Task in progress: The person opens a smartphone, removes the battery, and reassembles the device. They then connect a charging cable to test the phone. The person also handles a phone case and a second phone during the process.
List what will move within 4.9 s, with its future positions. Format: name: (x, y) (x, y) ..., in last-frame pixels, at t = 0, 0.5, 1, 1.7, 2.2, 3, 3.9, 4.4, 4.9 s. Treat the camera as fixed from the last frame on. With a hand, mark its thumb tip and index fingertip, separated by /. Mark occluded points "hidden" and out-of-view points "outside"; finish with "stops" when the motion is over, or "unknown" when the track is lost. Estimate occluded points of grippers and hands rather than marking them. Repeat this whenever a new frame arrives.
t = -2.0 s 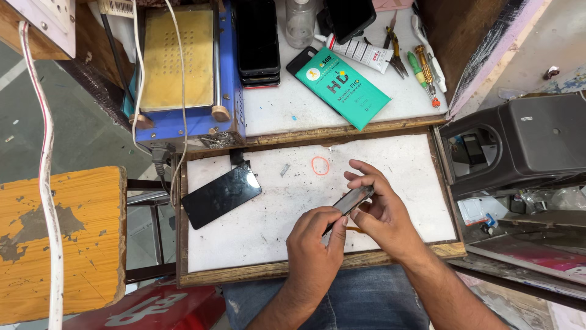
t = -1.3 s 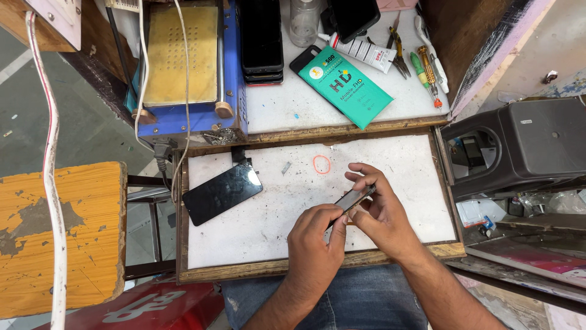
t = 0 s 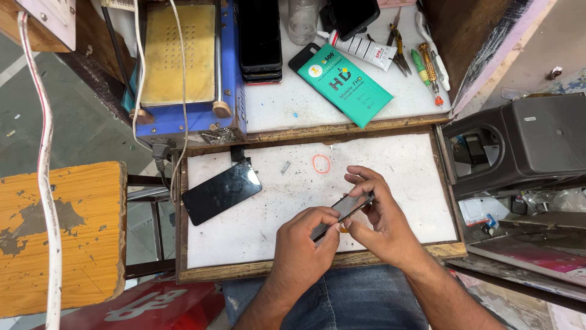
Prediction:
opened smartphone body: (342, 213) (344, 211) (341, 209) (339, 206) (334, 204) (344, 194) stops
left hand: (337, 229)/(335, 224) (341, 225)/(340, 223) (340, 222)/(338, 221) (338, 216)/(332, 218) (283, 169)/(276, 164) (343, 189)/(346, 179) stops
right hand: (349, 225)/(352, 193) (349, 224)/(355, 192) (353, 229)/(347, 183) (360, 213)/(345, 181) (358, 189)/(350, 167) (353, 189)/(347, 174) stops

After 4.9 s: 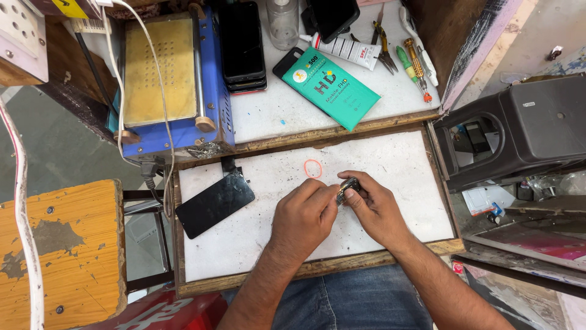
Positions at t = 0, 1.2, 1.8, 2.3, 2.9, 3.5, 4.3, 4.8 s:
opened smartphone body: (338, 198) (340, 198) (341, 201) (331, 212) (326, 224) (339, 221) (330, 218) (330, 216)
left hand: (335, 197)/(337, 186) (336, 201)/(337, 191) (336, 205)/(338, 196) (313, 189)/(314, 182) (295, 200)/(295, 193) (331, 223)/(331, 215) (296, 206)/(300, 196) (281, 191)/(279, 184)
right hand: (346, 193)/(341, 177) (349, 189)/(341, 194) (355, 190)/(341, 193) (353, 202)/(352, 189) (357, 219)/(361, 210) (360, 222)/(361, 217) (356, 216)/(353, 204) (353, 208)/(350, 191)

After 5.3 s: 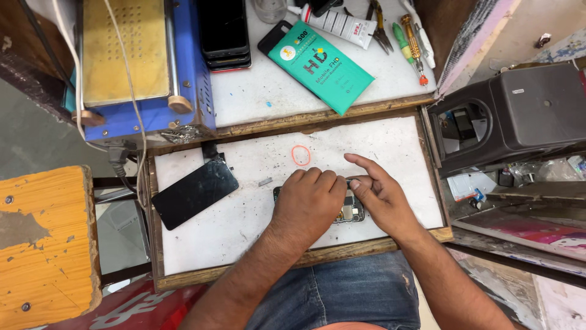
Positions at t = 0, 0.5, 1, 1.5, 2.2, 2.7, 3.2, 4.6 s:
opened smartphone body: (337, 209) (340, 211) (334, 204) (334, 205) (333, 203) (326, 204) (332, 203) (332, 214)
left hand: (334, 193)/(333, 189) (331, 194)/(330, 192) (328, 199)/(330, 186) (333, 192)/(331, 184) (334, 185)/(333, 182) (325, 187)/(326, 186) (331, 190)/(328, 189) (331, 211)/(322, 206)
right hand: (352, 185)/(347, 157) (352, 186)/(348, 156) (352, 189)/(348, 161) (351, 190)/(346, 164) (351, 192)/(345, 178) (352, 196)/(347, 181) (350, 193)/(344, 180) (350, 208)/(350, 198)

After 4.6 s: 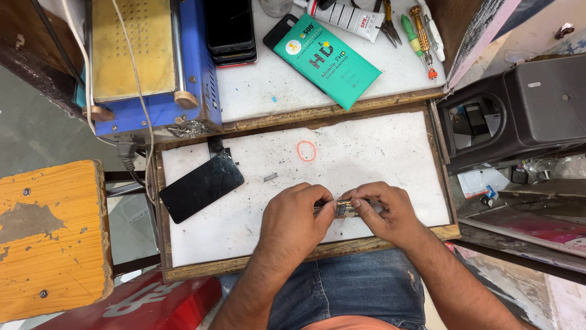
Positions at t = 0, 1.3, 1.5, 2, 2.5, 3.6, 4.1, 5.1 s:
opened smartphone body: (337, 210) (337, 195) (335, 191) (327, 195) (329, 197) hidden hidden (323, 189)
left hand: (335, 207)/(327, 202) (335, 198)/(324, 199) (334, 196)/(322, 196) (323, 198)/(319, 197) (325, 200)/(319, 200) (327, 191)/(312, 192) (326, 192)/(315, 193) (318, 199)/(317, 187)
right hand: (355, 203)/(355, 194) (343, 195)/(337, 193) (342, 190)/(337, 191) (341, 190)/(336, 192) (343, 192)/(334, 193) (335, 189)/(335, 191) (337, 190)/(335, 193) (338, 186)/(330, 181)

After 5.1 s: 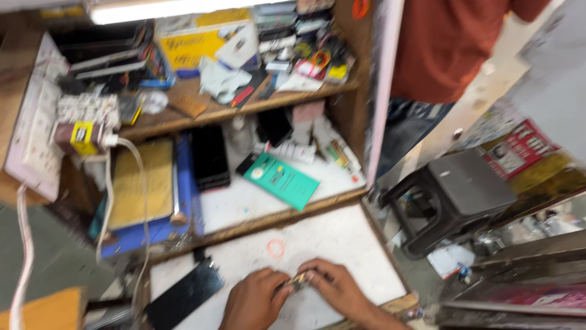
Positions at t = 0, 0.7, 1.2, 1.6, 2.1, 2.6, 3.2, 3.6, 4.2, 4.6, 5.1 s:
opened smartphone body: (295, 280) (294, 282) (296, 283) (296, 287) (301, 291) (297, 281) (299, 282) (301, 285) (301, 282) (303, 279) (305, 285)
left hand: (291, 290)/(289, 279) (292, 289)/(288, 282) (293, 290)/(289, 285) (295, 294)/(291, 288) (297, 302)/(297, 281) (290, 287)/(290, 280) (294, 292)/(292, 284) (297, 292)/(292, 286) (300, 287)/(292, 282) stops
right hand: (307, 276)/(301, 273) (305, 282)/(304, 272) (311, 278)/(305, 273) (310, 283)/(307, 282) (310, 290)/(311, 287) (308, 287)/(306, 277) (307, 289)/(306, 282) (311, 291)/(309, 277) (313, 285)/(310, 279) (313, 283)/(310, 276) (316, 287)/(312, 281)

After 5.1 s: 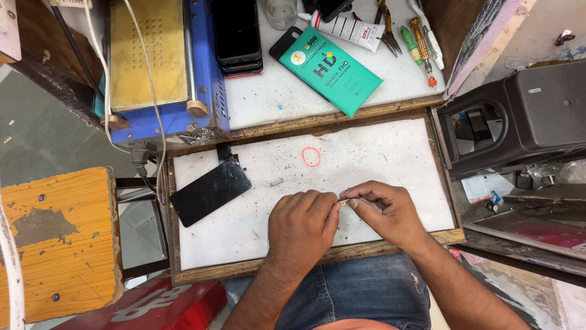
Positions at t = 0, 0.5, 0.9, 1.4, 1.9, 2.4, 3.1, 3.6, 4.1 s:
opened smartphone body: (341, 202) (335, 198) (318, 207) (340, 200) (342, 199) (346, 197) (347, 198) (349, 198) (344, 197)
left hand: (340, 206)/(333, 202) (325, 185)/(324, 181) (273, 180)/(268, 174) (332, 205)/(339, 193) (337, 207)/(341, 194) (336, 208)/(341, 197) (339, 204)/(344, 193) (337, 205)/(342, 195) (337, 206)/(340, 195)

